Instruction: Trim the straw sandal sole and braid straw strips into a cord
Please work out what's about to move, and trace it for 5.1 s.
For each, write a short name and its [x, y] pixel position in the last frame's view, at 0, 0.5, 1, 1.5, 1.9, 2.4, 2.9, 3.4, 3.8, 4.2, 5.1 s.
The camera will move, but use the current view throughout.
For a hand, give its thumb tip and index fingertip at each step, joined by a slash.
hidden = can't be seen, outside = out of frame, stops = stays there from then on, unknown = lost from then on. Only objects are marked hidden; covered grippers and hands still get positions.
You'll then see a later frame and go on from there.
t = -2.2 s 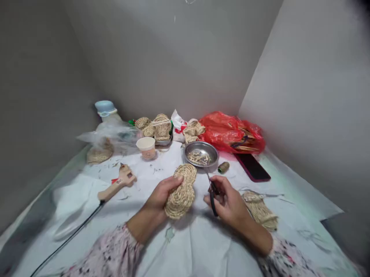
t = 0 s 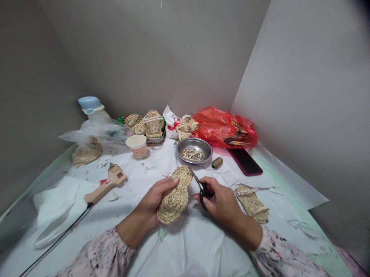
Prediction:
woven straw sandal sole: [175, 195] [179, 190] [174, 186] [173, 185] [174, 187] [171, 186] [173, 189] [174, 191] [174, 191] [180, 192] [190, 188]
black-handled scissors: [200, 185] [206, 183] [198, 183] [198, 183] [198, 181] [197, 184] [197, 184] [197, 184] [199, 186] [208, 177] [210, 178]
left hand: [181, 182]/[184, 183] [182, 185]/[182, 169] [177, 181]/[177, 169] [176, 181]/[175, 171] [176, 176]/[173, 171] [172, 176]/[175, 174] [174, 178]/[178, 177] [175, 180]/[178, 178] [176, 179]/[179, 177] [182, 186]/[183, 173] [189, 191]/[188, 181]
right hand: [198, 196]/[198, 184] [201, 189]/[205, 177] [201, 193]/[201, 179] [206, 191]/[201, 182] [199, 193]/[199, 178] [199, 197]/[198, 182] [200, 196]/[198, 181] [204, 193]/[199, 181] [203, 194]/[199, 183] [201, 187]/[204, 174] [202, 185]/[204, 173]

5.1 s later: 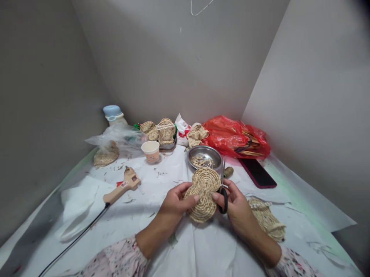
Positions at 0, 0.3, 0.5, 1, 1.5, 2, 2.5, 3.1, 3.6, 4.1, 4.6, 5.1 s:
woven straw sandal sole: [203, 195] [201, 195] [202, 201] [199, 194] [198, 193] [197, 192] [199, 199] [198, 200] [193, 199] [191, 199] [190, 198] [188, 194]
black-handled scissors: [223, 187] [227, 182] [227, 184] [226, 184] [225, 184] [228, 185] [228, 186] [227, 187] [225, 195] [223, 194] [226, 190] [216, 185]
left hand: [203, 198]/[200, 188] [200, 197]/[199, 188] [205, 202]/[203, 192] [198, 194]/[195, 187] [198, 193]/[196, 187] [193, 186]/[192, 181] [199, 194]/[196, 186] [199, 193]/[197, 187] [194, 187]/[196, 185] [192, 187]/[196, 185] [191, 185]/[195, 183] [190, 182]/[190, 180]
right hand: [215, 194]/[215, 181] [219, 189]/[224, 177] [217, 191]/[221, 178] [215, 194]/[222, 179] [215, 193]/[221, 179] [218, 193]/[222, 180] [216, 194]/[222, 180] [216, 194]/[221, 181] [218, 203]/[216, 186] [221, 209]/[215, 189] [222, 200]/[220, 184] [206, 192]/[211, 177]

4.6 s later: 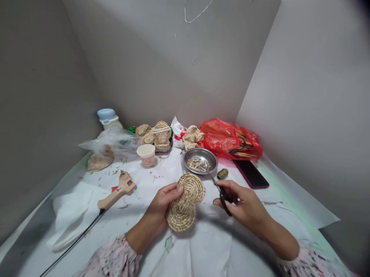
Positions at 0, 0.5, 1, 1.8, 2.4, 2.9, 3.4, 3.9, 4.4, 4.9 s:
woven straw sandal sole: [186, 202] [184, 198] [178, 194] [179, 196] [179, 196] [187, 203] [184, 198] [194, 207] [200, 195] [201, 191]
black-handled scissors: [220, 192] [210, 188] [211, 190] [207, 189] [213, 190] [219, 179] [228, 173] [217, 181] [223, 176] [226, 176]
left hand: [186, 189]/[190, 186] [185, 186]/[185, 183] [178, 183]/[181, 180] [178, 184]/[183, 181] [178, 184]/[184, 183] [190, 191]/[192, 186] [184, 186]/[184, 186] [194, 196]/[195, 190] [186, 188]/[186, 191] [183, 183]/[187, 195]
right hand: [216, 203]/[214, 187] [201, 195]/[206, 180] [205, 193]/[209, 179] [204, 195]/[204, 183] [205, 191]/[210, 179] [206, 191]/[214, 176] [215, 180]/[223, 171] [207, 187]/[212, 177] [215, 180]/[218, 174] [218, 177]/[221, 173]

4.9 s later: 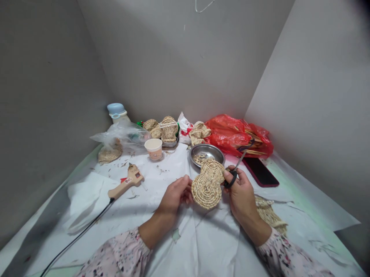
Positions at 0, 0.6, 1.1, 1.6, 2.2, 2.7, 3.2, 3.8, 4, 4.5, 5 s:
woven straw sandal sole: [208, 185] [199, 175] [196, 174] [193, 171] [196, 173] [196, 174] [195, 173] [195, 174] [195, 175] stops
black-handled scissors: [234, 171] [230, 171] [258, 165] [245, 166] [232, 166] hidden hidden [221, 164] [229, 162] [296, 142] [213, 170]
left hand: [191, 176]/[194, 188] [190, 180]/[193, 179] [186, 179]/[189, 176] [184, 177]/[185, 173] [187, 177]/[188, 173] [187, 177]/[188, 174] [186, 176]/[186, 173] stops
right hand: [226, 171]/[228, 168] [219, 175]/[224, 170] [241, 164]/[251, 159] unknown

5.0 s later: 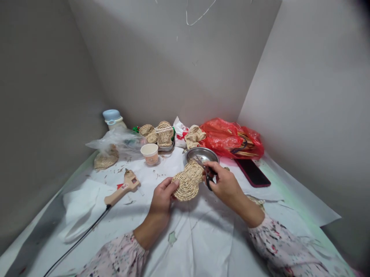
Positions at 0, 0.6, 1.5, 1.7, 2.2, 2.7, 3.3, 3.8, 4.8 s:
woven straw sandal sole: [188, 181] [188, 180] [187, 179] [188, 180] [187, 179] [191, 184] [187, 176] [194, 184] [180, 183]
black-handled scissors: [207, 173] [226, 162] [219, 170] [210, 175] [224, 168] [219, 168] [215, 171] [219, 170] [216, 160]
left hand: [181, 182]/[181, 180] [180, 180]/[179, 181] [181, 181]/[180, 181] [184, 182]/[182, 182] [181, 181]/[180, 182] [181, 182]/[182, 182] [188, 185]/[188, 186] [192, 191]/[192, 184] [175, 176]/[177, 174]
right hand: [208, 179]/[202, 167] [215, 168]/[219, 160] [209, 175]/[214, 165] [206, 178]/[208, 166] [212, 174]/[218, 164] [210, 171]/[213, 165] [205, 177]/[209, 167] [206, 176]/[212, 167] [217, 169]/[221, 162]

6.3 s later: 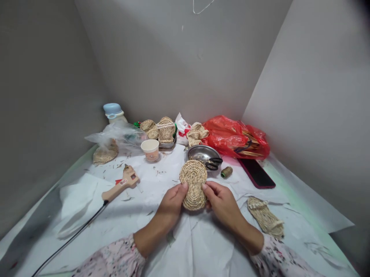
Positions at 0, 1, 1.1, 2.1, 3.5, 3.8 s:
woven straw sandal sole: [194, 185] [195, 189] [196, 187] [196, 201] stops
left hand: [191, 182]/[199, 187] [195, 187]/[198, 196] [195, 186]/[198, 191] [179, 175]/[183, 178] [188, 182]/[181, 200] [194, 190]/[191, 195]
right hand: [203, 186]/[201, 195] [203, 189]/[205, 203] [204, 188]/[205, 200] [200, 189]/[197, 188] [219, 215]/[217, 216] [219, 221]/[216, 222]

